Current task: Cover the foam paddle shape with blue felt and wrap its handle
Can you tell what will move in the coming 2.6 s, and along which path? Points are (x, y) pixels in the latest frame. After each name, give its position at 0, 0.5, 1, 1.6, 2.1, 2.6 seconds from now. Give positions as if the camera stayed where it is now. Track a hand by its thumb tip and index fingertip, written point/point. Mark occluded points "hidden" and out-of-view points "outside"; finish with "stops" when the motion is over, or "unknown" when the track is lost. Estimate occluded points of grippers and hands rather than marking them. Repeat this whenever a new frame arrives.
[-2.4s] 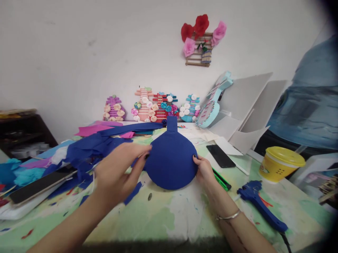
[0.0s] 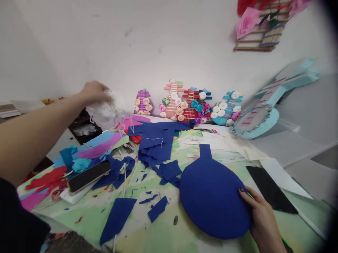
blue felt-covered paddle: (214, 195) (215, 202) (215, 208) stops
bundle of white string: (105, 112) (142, 53) (184, 130) (164, 136) (160, 145) (157, 129)
left hand: (112, 100)/(108, 92) (142, 43)/(131, 36) (185, 122)/(186, 118) (168, 128)/(167, 127) (150, 143)/(165, 130) (116, 125)/(119, 124)
right hand: (236, 188)/(238, 185) (240, 191)/(241, 184) (188, 170)/(188, 156) (201, 165)/(200, 162) (182, 129)/(181, 123) (178, 113)/(180, 109)

